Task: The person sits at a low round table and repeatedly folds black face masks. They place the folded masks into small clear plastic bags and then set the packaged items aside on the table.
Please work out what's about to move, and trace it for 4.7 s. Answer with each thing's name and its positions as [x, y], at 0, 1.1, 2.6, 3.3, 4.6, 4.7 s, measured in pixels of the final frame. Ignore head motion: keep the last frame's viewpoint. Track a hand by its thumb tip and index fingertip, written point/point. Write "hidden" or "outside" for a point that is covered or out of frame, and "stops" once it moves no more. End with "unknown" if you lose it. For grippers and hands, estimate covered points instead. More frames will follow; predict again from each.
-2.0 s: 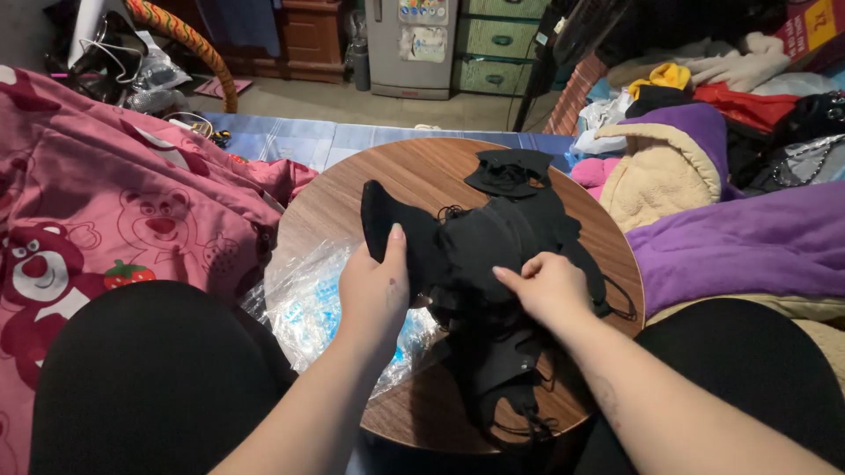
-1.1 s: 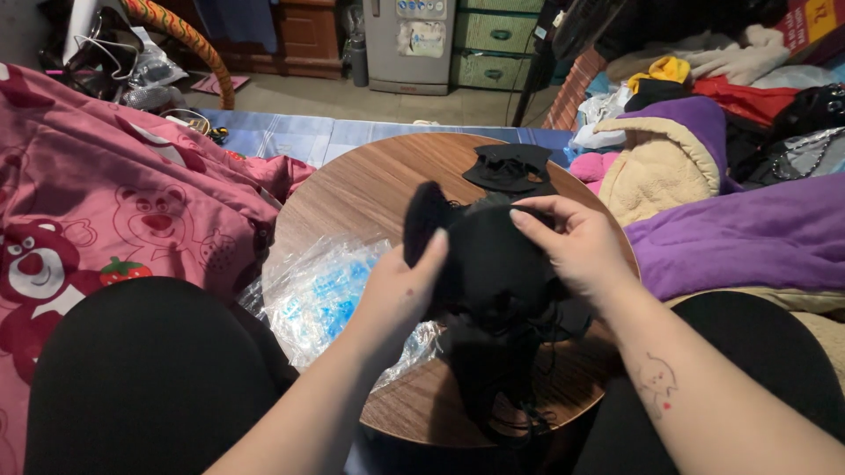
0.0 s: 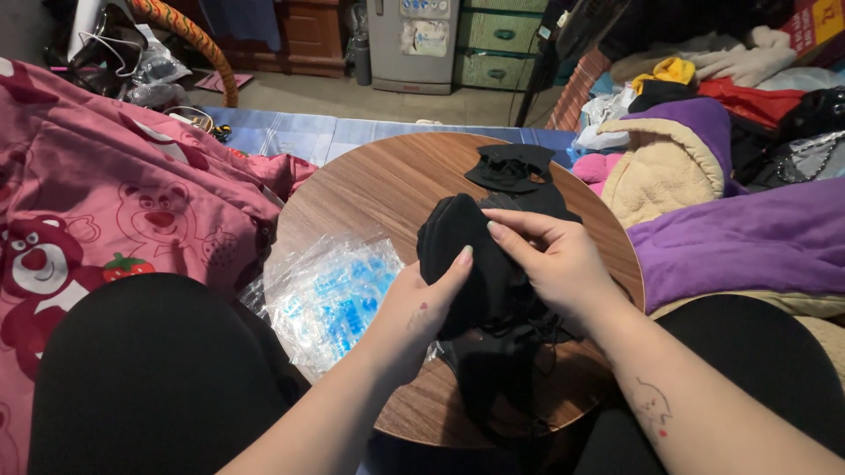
stack of black face masks: [469, 264] [438, 252] [473, 267] [475, 270] [466, 282] [466, 282]
black face mask: hidden [507, 239] [500, 269] hidden hidden hidden
left hand: [483, 234]/[483, 261] [450, 242]/[453, 267] [507, 240]/[497, 266] [491, 264]/[486, 281] [463, 314]/[464, 331] [462, 312]/[461, 332]
right hand: [493, 230]/[490, 212] [499, 256]/[528, 249] [496, 226]/[502, 216] [483, 232]/[496, 211] [455, 274]/[454, 239] [454, 273]/[448, 245]

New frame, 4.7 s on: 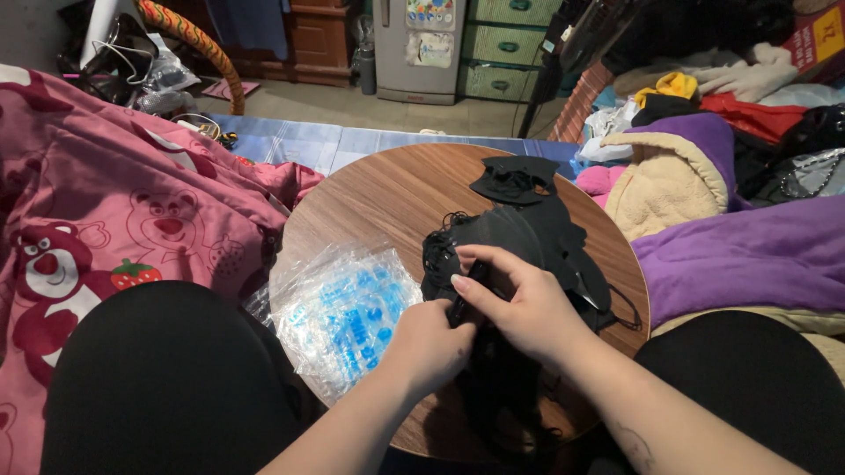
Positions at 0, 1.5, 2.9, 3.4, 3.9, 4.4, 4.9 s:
stack of black face masks: [471, 293] [473, 287] [474, 279] stops
left hand: [468, 323]/[466, 343] [466, 342]/[473, 342] [465, 328]/[471, 338] [470, 319]/[474, 332] stops
right hand: [460, 284]/[454, 256] [447, 289]/[460, 253] [453, 283]/[464, 240] [458, 279]/[469, 233] stops

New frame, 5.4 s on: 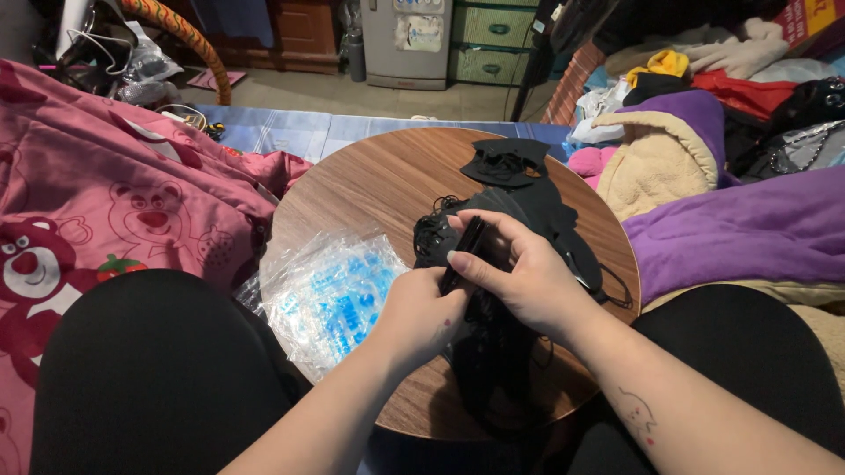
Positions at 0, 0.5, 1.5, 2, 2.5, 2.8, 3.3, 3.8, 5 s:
stack of black face masks: [465, 255] [435, 243] [437, 249] [468, 264] [467, 267] [412, 234] [410, 234] [439, 253] [474, 267]
black face mask: [498, 201] [498, 201] [484, 258] hidden hidden hidden hidden hidden hidden
black face mask: hidden hidden hidden hidden hidden [495, 230] [498, 237] [528, 228] hidden
left hand: [458, 296]/[471, 305] [445, 235]/[454, 276] [446, 199]/[474, 253] [496, 243]/[482, 269] [501, 261]/[491, 284] [432, 220]/[427, 244] [431, 222]/[422, 252] [461, 243]/[448, 277] [504, 243]/[489, 277]
right hand: [448, 256]/[456, 213] [484, 263]/[529, 248] [502, 216]/[502, 186] [475, 224]/[480, 209] [467, 226]/[475, 211] [486, 251]/[525, 259] [523, 234]/[546, 231] [562, 166]/[563, 174] [478, 232]/[481, 201]

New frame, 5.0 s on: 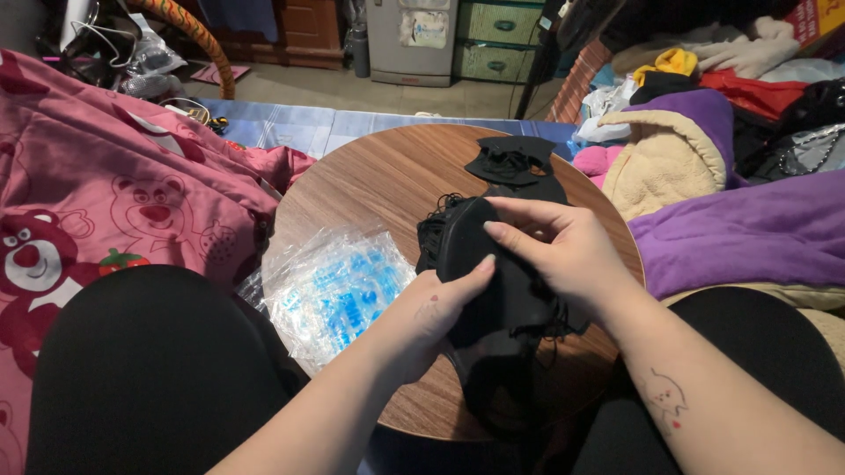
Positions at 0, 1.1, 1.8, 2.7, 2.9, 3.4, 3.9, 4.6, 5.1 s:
stack of black face masks: [482, 267] [407, 228] [451, 250] [478, 253] stops
black face mask: hidden [505, 228] [501, 261] hidden hidden hidden hidden hidden hidden
left hand: [514, 244]/[497, 276] [417, 212]/[416, 246] [497, 208]/[493, 261] [472, 299]/[476, 300] [479, 296]/[477, 300] [488, 286]/[479, 299] [494, 278]/[483, 301] [487, 281]/[481, 304] [481, 280]/[480, 298]
right hand: [486, 231]/[490, 200] [533, 241]/[564, 226] [502, 226]/[499, 199] [448, 261]/[467, 210] [448, 263]/[464, 212] [449, 262]/[463, 207] [452, 263]/[464, 206] [455, 261]/[465, 203] [467, 248]/[464, 208]

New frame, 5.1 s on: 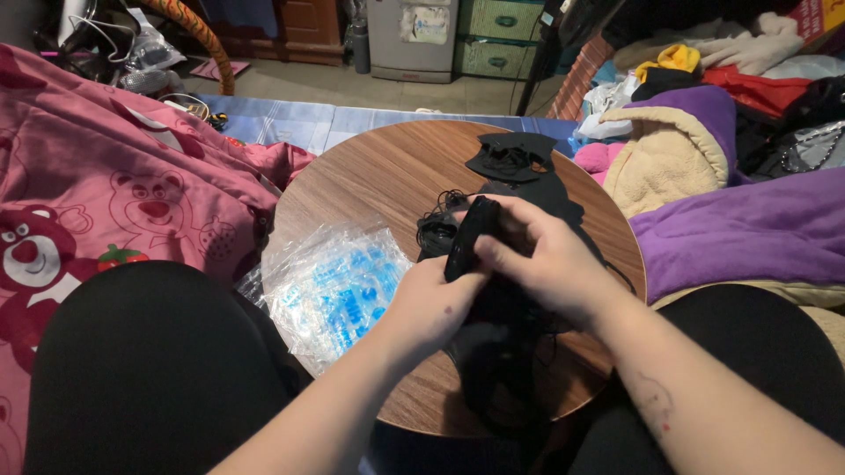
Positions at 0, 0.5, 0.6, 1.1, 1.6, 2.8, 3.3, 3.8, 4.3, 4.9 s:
stack of black face masks: [475, 244] [498, 254] [500, 253] [498, 254] [494, 290] [492, 266] [487, 300] [509, 284] [509, 275] [507, 263]
clear plastic bag with blue print: [338, 293] [338, 293] [363, 298] [361, 276] [425, 231] [369, 189] [454, 232] [446, 204] [452, 202] [483, 226]
left hand: [480, 275]/[479, 293] [405, 280]/[352, 290] [348, 275]/[314, 279] [331, 254]/[312, 257] [404, 246]/[375, 241] [374, 176]/[385, 174] [460, 247]/[465, 221] [463, 246]/[466, 213] [484, 257]/[481, 223] [503, 273]/[503, 246]
right hand: [466, 243]/[464, 203] [497, 210]/[498, 209] [498, 209]/[498, 208] [497, 215]/[497, 214] [481, 235]/[479, 239] [475, 257]/[472, 237] [455, 265]/[453, 254] [501, 221]/[485, 231] [501, 211]/[493, 217] [491, 239]/[482, 235]

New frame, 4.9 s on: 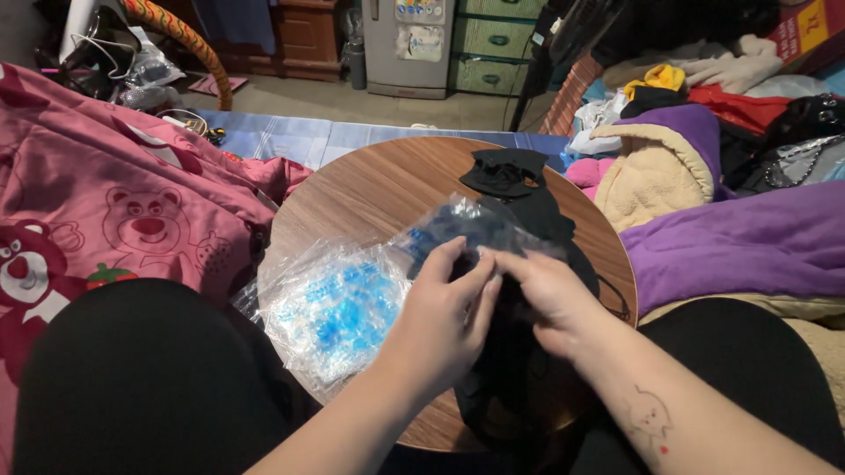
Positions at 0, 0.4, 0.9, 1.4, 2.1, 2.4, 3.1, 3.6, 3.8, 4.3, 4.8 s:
stack of black face masks: [499, 277] [471, 259] [466, 260] [475, 278] [478, 291] [475, 297] [489, 241] [470, 236] [504, 238] hidden hidden
clear plastic bag with blue print: [469, 244] [475, 255] [474, 257] [492, 275] [497, 287] [492, 294] [489, 221] [449, 222] [494, 235] hidden hidden
left hand: [495, 287]/[495, 261] [528, 316]/[526, 283] [548, 330]/[551, 314] [418, 226]/[391, 226] [468, 259]/[449, 269] [477, 264]/[466, 283] [423, 209]/[423, 223] [462, 228]/[458, 237] [469, 239]/[466, 254] [430, 265]/[439, 285] [445, 283]/[452, 298]
right hand: [483, 254]/[475, 250] [484, 258]/[484, 261] [519, 247]/[502, 254] [457, 272]/[466, 256] [439, 278]/[450, 279] [445, 279]/[456, 279] [503, 226]/[500, 210] [505, 263]/[500, 257] [553, 223]/[537, 212] outside outside

